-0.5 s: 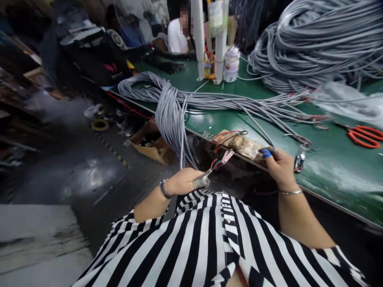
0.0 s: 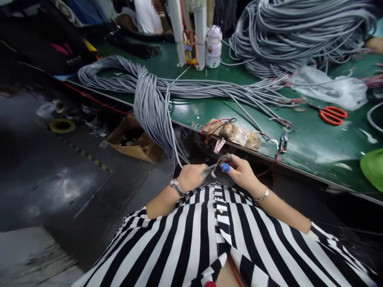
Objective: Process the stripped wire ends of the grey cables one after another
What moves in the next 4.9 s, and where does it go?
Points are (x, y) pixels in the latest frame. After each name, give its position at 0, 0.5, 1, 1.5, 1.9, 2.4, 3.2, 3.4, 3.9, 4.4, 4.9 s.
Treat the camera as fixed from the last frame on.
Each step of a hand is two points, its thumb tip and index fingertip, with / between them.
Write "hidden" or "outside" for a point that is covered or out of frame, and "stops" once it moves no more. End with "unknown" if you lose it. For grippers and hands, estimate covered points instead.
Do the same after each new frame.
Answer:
grey cable with stripped wire ends: (211, 169) (215, 168) (216, 176) (206, 163) (209, 156) (211, 154) (211, 162) (209, 170) (209, 157) (213, 157) (206, 171)
left hand: (204, 173)/(203, 174) (214, 169)/(212, 173) (218, 177)/(208, 183) (207, 164)/(208, 160) (210, 157)/(211, 155) (212, 156)/(212, 155) (211, 164)/(213, 163) (210, 171)/(212, 169) (210, 160)/(211, 156) (213, 160)/(214, 157) (207, 172)/(208, 169)
right hand: (224, 166)/(221, 165) (222, 167)/(221, 166) (225, 176)/(225, 178) (235, 160)/(232, 170) (226, 140)/(220, 151) (225, 138)/(222, 148) (230, 140)/(223, 152) (231, 141)/(224, 154) (225, 138)/(221, 148) (227, 138)/(222, 149) (226, 148)/(219, 161)

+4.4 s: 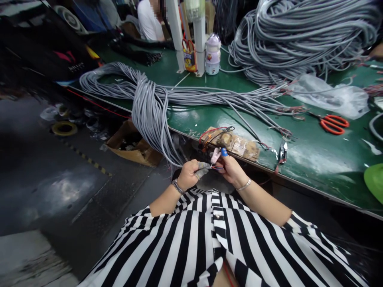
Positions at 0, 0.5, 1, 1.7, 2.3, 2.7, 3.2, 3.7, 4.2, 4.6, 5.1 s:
grey cable with stripped wire ends: (208, 167) (202, 182) (199, 183) hidden hidden hidden hidden hidden hidden hidden hidden
grey cable with stripped wire ends: hidden hidden hidden hidden (243, 94) (254, 156) (182, 179) (191, 183) (192, 176) (192, 175) (189, 174)
left hand: (208, 171)/(210, 167) (202, 183)/(204, 180) (198, 184)/(200, 183) (220, 97)/(222, 95) (242, 93)/(237, 92) (256, 162)/(249, 157) (184, 183)/(188, 184) (198, 189)/(194, 188) (193, 177)/(194, 179) (193, 179)/(193, 179) (190, 174)/(189, 176)
right hand: (222, 149)/(218, 159) (221, 158)/(215, 171) (214, 172)/(221, 179) (259, 145)/(251, 153) (254, 146)/(255, 156) (252, 148)/(248, 151) (243, 155)/(243, 158) (198, 180)/(201, 174) (204, 177)/(208, 178) (208, 178)/(205, 173) (200, 188)/(207, 191)

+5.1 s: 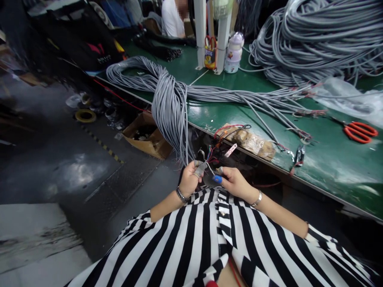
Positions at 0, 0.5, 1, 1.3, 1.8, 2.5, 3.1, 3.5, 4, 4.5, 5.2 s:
grey cable with stripped wire ends: (204, 165) (204, 172) (206, 175) (205, 176) (205, 179) (218, 163) (221, 158) (220, 159) (224, 160) (221, 169) (217, 169)
left hand: (205, 165)/(203, 168) (203, 175)/(203, 177) (205, 178)/(204, 182) (205, 178)/(204, 181) (206, 182)/(205, 185) (217, 166)/(220, 164) (222, 159)/(222, 162) (220, 162)/(222, 161) (225, 162)/(224, 164) (223, 173)/(223, 176) (217, 170)/(219, 170)
right hand: (215, 178)/(219, 183) (218, 163)/(215, 162) (216, 171)/(215, 171) (220, 173)/(218, 168) (217, 184)/(208, 181) (243, 152)/(233, 161) (234, 149)/(231, 155) (240, 145)/(235, 156) (237, 141)/(230, 152) (242, 145)/(233, 156) (233, 158)/(231, 166)

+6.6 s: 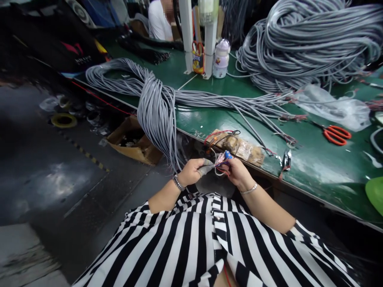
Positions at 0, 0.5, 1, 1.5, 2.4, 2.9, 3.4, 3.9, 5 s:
grey cable with stripped wire ends: (211, 166) (211, 172) (204, 186) (206, 186) (210, 167) (212, 167) (213, 173) (199, 186) hidden
left hand: (212, 168)/(213, 168) (212, 174)/(214, 174) (204, 189)/(206, 188) (208, 187)/(206, 185) (210, 171)/(212, 167) (213, 170)/(215, 167) (213, 176)/(215, 174) (201, 189)/(204, 185) (194, 163)/(194, 158)
right hand: (225, 152)/(224, 162) (231, 152)/(224, 163) (228, 170)/(219, 170) (211, 184)/(210, 184) (226, 152)/(222, 164) (224, 154)/(224, 160) (229, 154)/(222, 162) (232, 154)/(223, 165) (243, 162)/(243, 168)

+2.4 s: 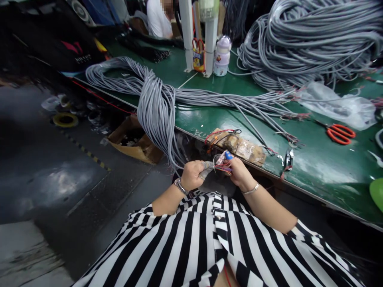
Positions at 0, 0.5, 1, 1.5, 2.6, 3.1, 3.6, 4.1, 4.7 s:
grey cable with stripped wire ends: (211, 167) (213, 166) (214, 173) (200, 186) hidden hidden hidden hidden hidden
grey cable with stripped wire ends: hidden hidden hidden hidden hidden (212, 102) (220, 98) (214, 183) (200, 171)
left hand: (211, 170)/(212, 167) (214, 169)/(215, 166) (214, 176)/(215, 173) (201, 188)/(205, 185) (194, 163)/(195, 158) (216, 101)/(216, 94) (227, 102)/(221, 103) (219, 193)/(217, 195) (201, 179)/(196, 187)
right hand: (227, 152)/(223, 164) (225, 153)/(225, 160) (230, 154)/(223, 161) (233, 154)/(224, 164) (244, 162)/(244, 168) (259, 153)/(252, 152) (260, 152)/(253, 151) (257, 154)/(252, 150) (211, 186)/(214, 171)

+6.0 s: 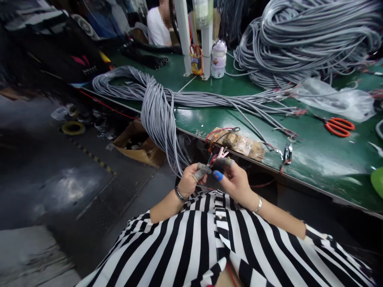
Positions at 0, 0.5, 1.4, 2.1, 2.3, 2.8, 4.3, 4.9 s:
grey cable with stripped wire ends: (206, 167) (200, 164) (214, 186) (211, 167) (211, 163) (215, 164) (210, 169) (211, 174)
left hand: (205, 168)/(207, 173) (200, 165)/(203, 167) (214, 189)/(209, 193) (209, 169)/(211, 165) (210, 166)/(211, 162) (215, 167)/(213, 167) (209, 172)/(212, 168) (209, 176)/(211, 173)
right hand: (217, 173)/(216, 163) (223, 177)/(226, 183) (222, 185)/(224, 189) (229, 153)/(222, 165) (228, 151)/(225, 162) (227, 147)/(222, 157) (229, 147)/(221, 156) (233, 147)/(224, 159)

